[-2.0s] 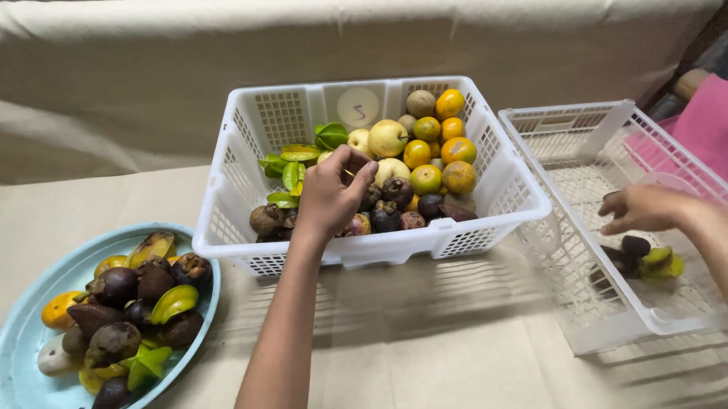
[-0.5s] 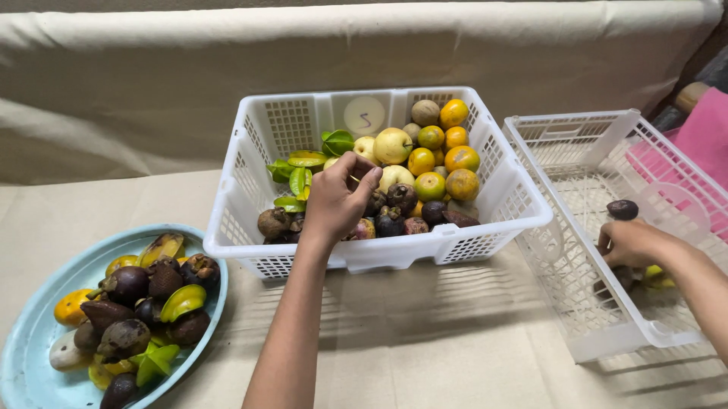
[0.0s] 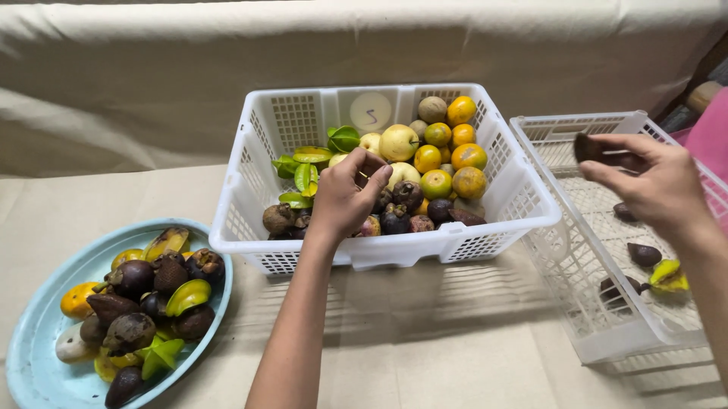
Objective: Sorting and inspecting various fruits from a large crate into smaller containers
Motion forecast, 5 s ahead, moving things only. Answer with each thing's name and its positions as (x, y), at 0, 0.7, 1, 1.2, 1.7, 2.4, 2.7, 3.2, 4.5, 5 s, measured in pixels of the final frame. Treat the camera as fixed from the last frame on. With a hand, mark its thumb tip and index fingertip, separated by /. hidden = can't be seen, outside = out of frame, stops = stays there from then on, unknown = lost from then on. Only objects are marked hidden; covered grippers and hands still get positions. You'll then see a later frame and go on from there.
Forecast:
pointed reddish-brown snake fruit: (587, 149) (410, 168) (406, 173) (404, 177) (405, 176) (399, 181) (402, 176) stops
left hand: (388, 170)/(383, 174) (401, 182)/(401, 138) (401, 186)/(403, 150) (404, 191)/(406, 154) (397, 186)/(402, 159) (401, 196)/(391, 178) (398, 189)/(396, 151) (405, 193)/(411, 153) (401, 186)/(404, 155) (400, 185)/(404, 155)
right hand: (584, 169)/(592, 139) (416, 179)/(410, 149) (420, 177)/(410, 160) (420, 179)/(412, 167) (422, 175)/(416, 172) (401, 196)/(403, 162) (409, 185)/(403, 158) stops

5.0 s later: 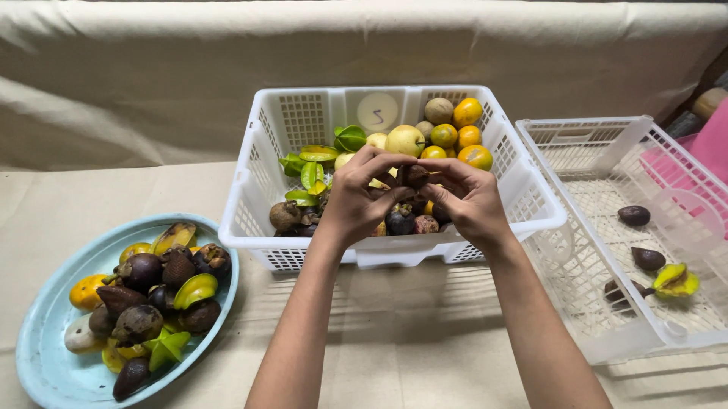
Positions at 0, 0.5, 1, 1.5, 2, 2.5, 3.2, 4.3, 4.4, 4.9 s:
pointed reddish-brown snake fruit: (413, 176) (413, 176) (412, 177) (415, 178) (414, 176) (414, 177) (415, 178) (156, 229) (147, 248) (143, 284)
left hand: (410, 185)/(414, 155) (409, 186)/(414, 157) (411, 187)/(413, 159) (413, 188)/(415, 157) (412, 185)/(413, 155) (412, 186)/(413, 155) (411, 186)/(416, 161) (146, 244)/(125, 240) (138, 262)/(115, 254) (141, 290)/(120, 276)
right hand: (421, 186)/(416, 160) (420, 185)/(415, 158) (419, 187)/(414, 160) (424, 190)/(420, 165) (420, 188)/(416, 167) (420, 187)/(416, 165) (422, 187)/(418, 166) (431, 170)/(433, 150) stops

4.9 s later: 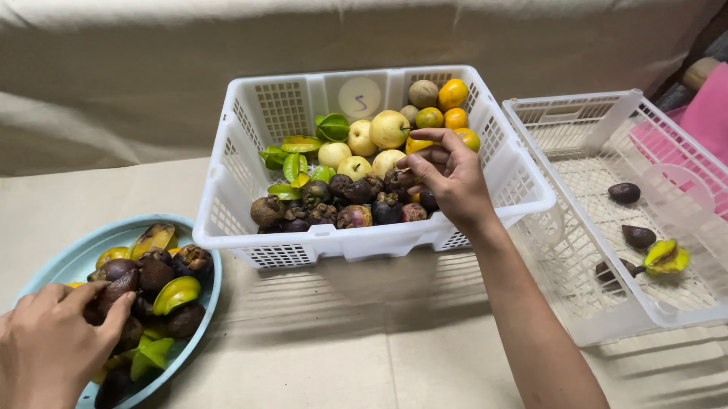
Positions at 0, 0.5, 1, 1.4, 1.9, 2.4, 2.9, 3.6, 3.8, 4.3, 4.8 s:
pointed reddish-brown snake fruit: (117, 292) (116, 295) (116, 300) (119, 303) (113, 312) stops
round brownish mangosteen: (612, 274) (612, 274) (612, 274) (612, 274) (614, 226) (615, 178) (484, 161) (407, 157) (407, 158) (403, 162) (409, 165)
left hand: (124, 295)/(101, 282) (118, 303)/(99, 284) (114, 304)/(87, 305) (109, 308)/(82, 298) (113, 277)/(103, 272) (282, 226)/(275, 216) (415, 178)/(416, 146) (409, 169)/(407, 125) (409, 178)/(404, 130) (411, 186)/(397, 123) (408, 182)/(400, 140)
right hand: (411, 157)/(413, 136) (410, 157)/(410, 136) (504, 194)/(499, 163) (601, 220)/(598, 188) (605, 275)/(607, 274) (609, 197)/(598, 157) (474, 184)/(491, 121) (412, 179)/(431, 116) (421, 176)/(433, 114) (410, 180)/(411, 140) (409, 187)/(420, 146)

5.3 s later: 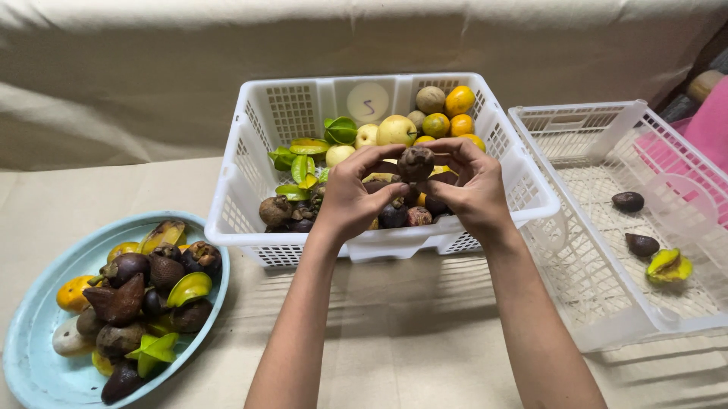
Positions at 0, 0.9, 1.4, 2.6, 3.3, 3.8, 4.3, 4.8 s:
right hand: (414, 185)/(426, 145) (410, 185)/(416, 138) (416, 183)/(421, 146) (425, 164)/(427, 129) (413, 175)/(415, 146) (411, 188)/(412, 148) (413, 191)/(413, 150) (440, 158)/(417, 140)

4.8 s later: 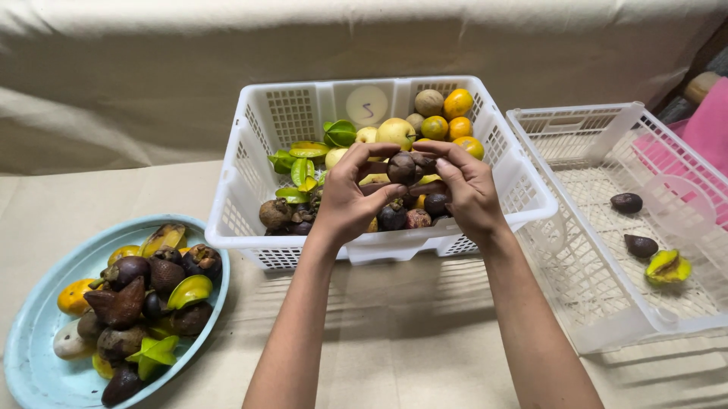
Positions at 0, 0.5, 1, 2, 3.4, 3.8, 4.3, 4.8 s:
round brownish mangosteen: (405, 169) (407, 171) (409, 171) (413, 177) (415, 169) (417, 183) (415, 178) (411, 158)
left hand: (406, 185)/(396, 148) (407, 189)/(400, 149) (408, 182)/(398, 145) (413, 199)/(409, 153) (402, 174)/(418, 160) (403, 172)/(408, 204) (410, 173)/(411, 206) (405, 175)/(403, 135)
right hand: (438, 160)/(416, 143) (410, 181)/(410, 151) (414, 183)/(410, 153) (412, 192)/(416, 156) (426, 182)/(432, 161) (434, 170)/(439, 194) (427, 167)/(436, 191) (421, 174)/(422, 141)

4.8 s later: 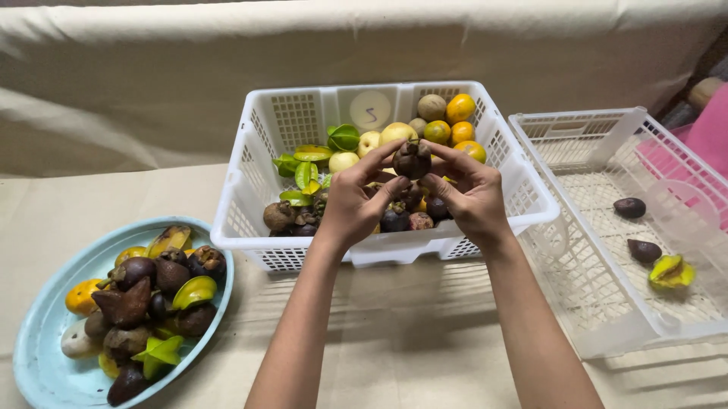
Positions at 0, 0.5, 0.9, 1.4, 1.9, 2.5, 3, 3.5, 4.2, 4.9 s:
round brownish mangosteen: (412, 160) (304, 185) (174, 240) (192, 236) hidden hidden hidden (202, 238) stops
dark oval snake fruit: (629, 208) (629, 208) (629, 208) (629, 208) (629, 208) (629, 208) (619, 211) (512, 134) (405, 162) (408, 171)
left hand: (406, 178)/(404, 138) (312, 204)/(300, 160) (179, 247)/(172, 233) (191, 240)/(191, 232) (195, 235)/(192, 248) (195, 241)/(204, 224) (164, 206)/(153, 191) (354, 156)/(351, 131) (403, 166)/(401, 146) (415, 172)/(411, 153)
right hand: (422, 176)/(424, 144) (429, 171)/(424, 146) (430, 174)/(423, 154) (430, 174)/(423, 157) (551, 181)/(552, 164) (648, 219)/(629, 199) (626, 235)/(625, 218) (497, 157)/(510, 114) (412, 180)/(408, 144) (422, 168)/(416, 153)

